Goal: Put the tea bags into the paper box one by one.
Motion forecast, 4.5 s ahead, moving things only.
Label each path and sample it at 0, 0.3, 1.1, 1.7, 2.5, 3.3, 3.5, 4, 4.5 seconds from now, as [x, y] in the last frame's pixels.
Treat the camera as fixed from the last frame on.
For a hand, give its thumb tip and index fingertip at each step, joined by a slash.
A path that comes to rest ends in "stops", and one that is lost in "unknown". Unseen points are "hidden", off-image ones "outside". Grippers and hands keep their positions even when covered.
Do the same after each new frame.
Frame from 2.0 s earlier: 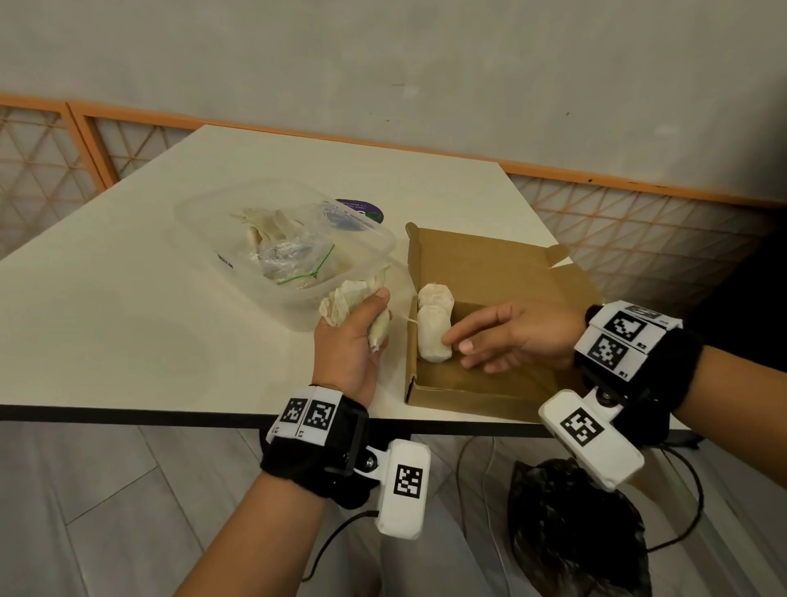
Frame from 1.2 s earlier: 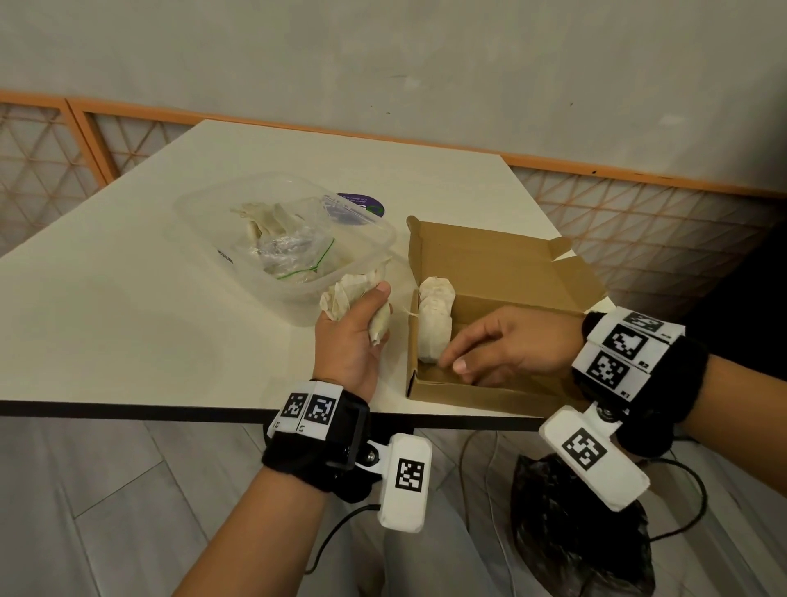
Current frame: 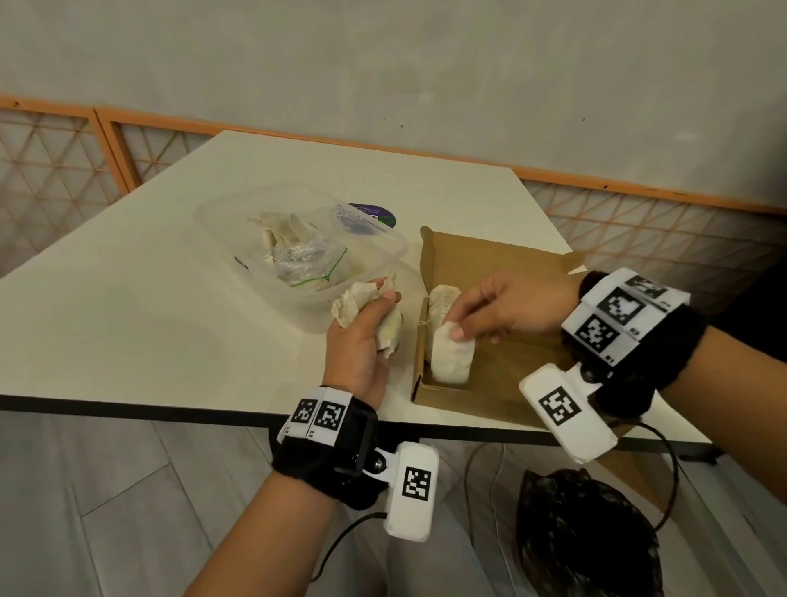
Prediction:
bunch of tea bags: [368, 309] [367, 309] [376, 311] [375, 306] [374, 309] [376, 310] [384, 309] [371, 309] [372, 311]
white tea bag: [451, 353] [442, 340] [439, 345] [439, 345] [439, 345] [439, 345] [439, 345] [439, 345] hidden
white tea bag: hidden hidden [389, 318] [431, 304] [495, 326] [481, 331] stops
white tea bag: hidden hidden hidden hidden hidden hidden hidden [452, 293] [446, 353]
left hand: [396, 294]/[387, 280] [395, 294]/[388, 281] [373, 277]/[392, 277] [418, 297]/[406, 286] [414, 310]/[400, 289] [415, 310]/[404, 287] [423, 314]/[416, 290] [406, 305]/[399, 277] [408, 307]/[402, 286]
right hand: [451, 336]/[442, 334] [441, 326]/[431, 320] [419, 319]/[421, 308] [428, 293]/[414, 298] [490, 308]/[475, 301] [473, 284]/[471, 256] [409, 264]/[433, 296] [464, 278]/[452, 278] [443, 334]/[436, 328]

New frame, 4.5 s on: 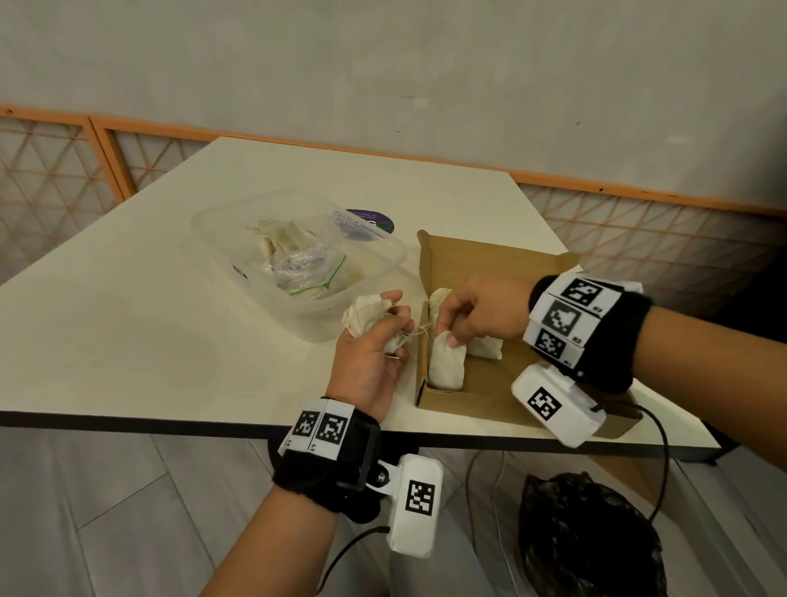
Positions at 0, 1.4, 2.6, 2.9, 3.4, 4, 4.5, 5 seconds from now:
white tea bag: hidden hidden hidden [432, 298] [541, 293] [503, 347] [491, 341] [491, 334]
left hand: [408, 314]/[403, 293] [422, 318]/[417, 298] [404, 295]/[405, 300] [400, 293]/[409, 300] [384, 290]/[395, 306] stops
right hand: [444, 341]/[437, 335] [397, 297]/[414, 301] [406, 320]/[416, 260] [441, 273]/[439, 277] [528, 273]/[528, 273] [491, 323]/[486, 317] [476, 321]/[488, 299] [492, 306]/[499, 307]

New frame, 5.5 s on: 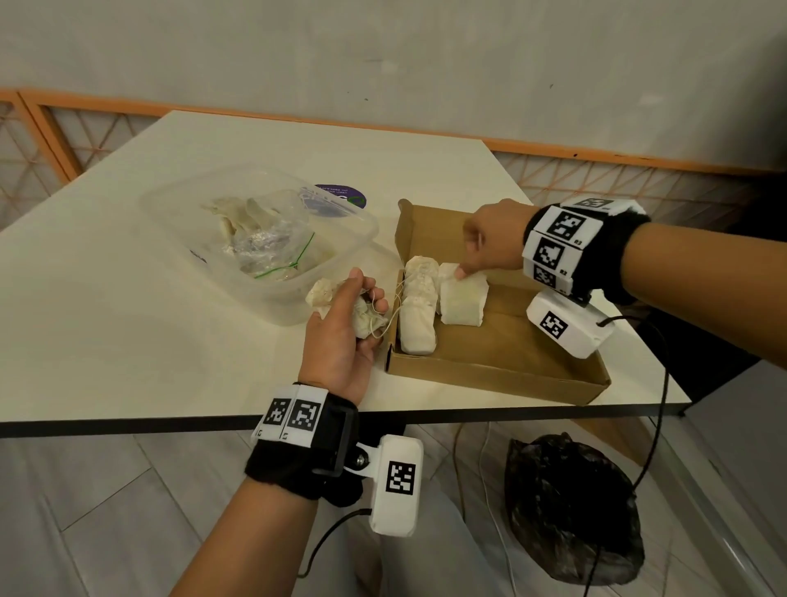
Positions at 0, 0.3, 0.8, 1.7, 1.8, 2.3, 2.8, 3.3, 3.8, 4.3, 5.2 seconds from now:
bunch of tea bags: [344, 305] [345, 305] [345, 305] [366, 301] [366, 299] [357, 294] [369, 297] [362, 292] [355, 296] [358, 297] [369, 294]
white tea bag: hidden hidden hidden [391, 299] [394, 295] [413, 278] [413, 278] [457, 264] [518, 288] [468, 320] [460, 311]
left hand: [359, 268]/[371, 284] [361, 268]/[373, 284] [360, 268]/[372, 284] [356, 275]/[381, 278] [360, 267]/[387, 275] [361, 282]/[368, 278] [394, 284]/[391, 277] [379, 286]/[364, 273] [371, 287]/[358, 272] [375, 287]/[364, 274] [375, 283]/[373, 270]
right hand: [451, 271]/[475, 256] [487, 323]/[501, 331] [470, 315]/[470, 327] [406, 287]/[404, 284] [413, 281]/[408, 279] [430, 266]/[432, 267] [416, 266]/[417, 267] [452, 260]/[451, 256] [511, 274]/[513, 280] [463, 303]/[453, 294] [419, 286]/[421, 278]

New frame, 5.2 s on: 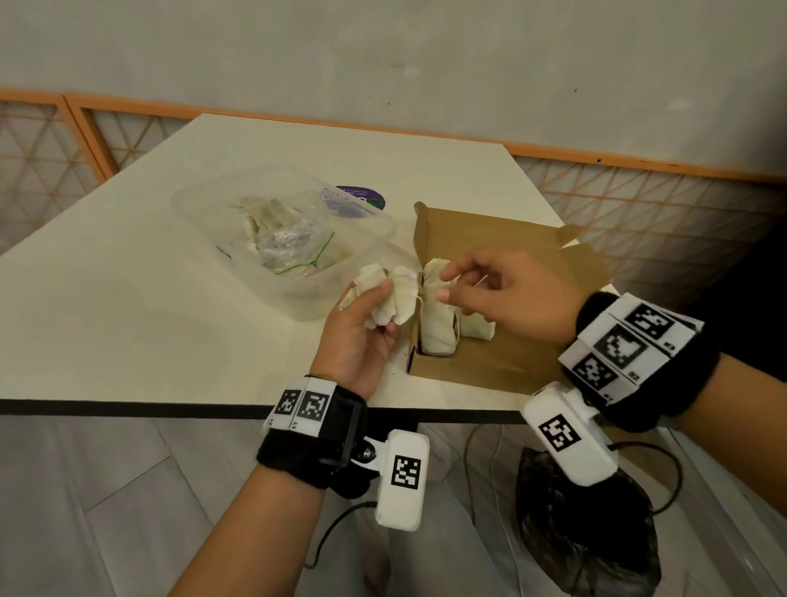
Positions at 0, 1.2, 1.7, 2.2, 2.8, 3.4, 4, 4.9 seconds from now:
bunch of tea bags: [385, 293] [374, 297] [374, 297] [327, 317] [319, 310] [365, 326] [368, 319] [368, 312]
white tea bag: hidden [528, 330] [519, 312] stops
white tea bag: hidden hidden hidden hidden [375, 278] [409, 289] [454, 296] [441, 334]
left hand: [391, 282]/[390, 270] [383, 282]/[391, 275] [386, 283]/[393, 276] [332, 304]/[340, 306] [330, 298]/[334, 292] [399, 292]/[386, 303] [377, 280]/[394, 293] [366, 298]/[385, 283]
right hand: [434, 287]/[437, 279] [522, 306]/[519, 306] [517, 276]/[517, 266] [391, 281]/[377, 300] [392, 275]/[374, 275] [429, 273]/[398, 267] [448, 296]/[445, 296] [449, 326]/[432, 328]

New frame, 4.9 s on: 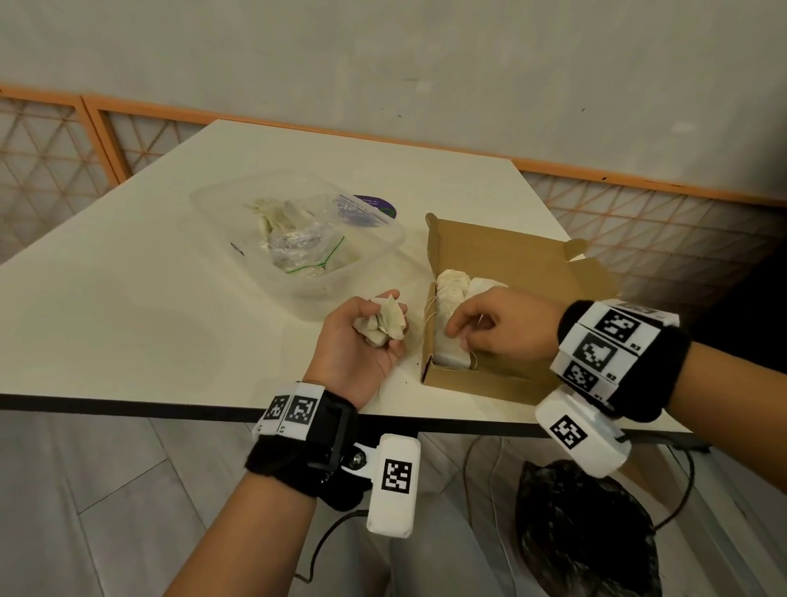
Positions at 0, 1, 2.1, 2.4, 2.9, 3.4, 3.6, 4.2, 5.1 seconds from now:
bunch of tea bags: [382, 320] [381, 320] [385, 311] [461, 296] [472, 288] [467, 295] [468, 294] [436, 293] [437, 295]
white tea bag: hidden hidden hidden [493, 289] [540, 281] [543, 286] [562, 281] [552, 297] [507, 313]
left hand: [382, 306]/[400, 292] [389, 312]/[399, 289] [388, 305]/[400, 276] [459, 294]/[480, 268] [509, 280]/[506, 285] [513, 290]/[513, 296] [509, 294]/[514, 298] [454, 258]/[466, 254] [456, 273]/[469, 272]
right hand: [462, 336]/[444, 338] [467, 344]/[471, 356] [477, 305]/[466, 297] [468, 317]/[479, 298] [524, 290]/[523, 274] [526, 295]/[519, 283] [532, 302]/[531, 289] [517, 292]/[517, 294] [516, 336]/[503, 331]

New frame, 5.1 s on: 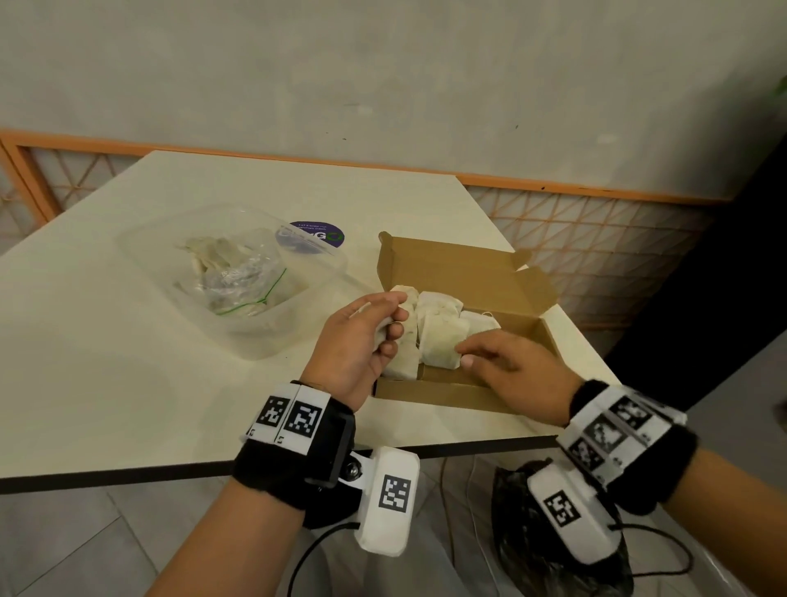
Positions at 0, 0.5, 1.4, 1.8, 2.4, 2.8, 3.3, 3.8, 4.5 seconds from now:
bunch of tea bags: [380, 324] [387, 327] [387, 329] [387, 331] [384, 327] [425, 305] [397, 301] [370, 297] hidden
white tea bag: [443, 340] [449, 342] [451, 345] [447, 344] [463, 360] stops
white tea bag: hidden hidden hidden hidden hidden [434, 303] [460, 301] [435, 339] [423, 308]
left hand: [397, 300]/[408, 298] [403, 299]/[416, 299] [403, 303]/[415, 301] [405, 303]/[416, 301] [399, 293]/[414, 292] [423, 269]/[456, 289] [442, 289]/[445, 285] [390, 284]/[389, 285] [429, 320]/[424, 306]
right hand: [461, 356]/[450, 351] [466, 346]/[445, 329] [460, 342]/[447, 316] [462, 344]/[448, 318] [455, 297]/[440, 290] [442, 300]/[431, 291] [461, 287]/[460, 285] [442, 322]/[437, 314] [423, 289]/[421, 283]

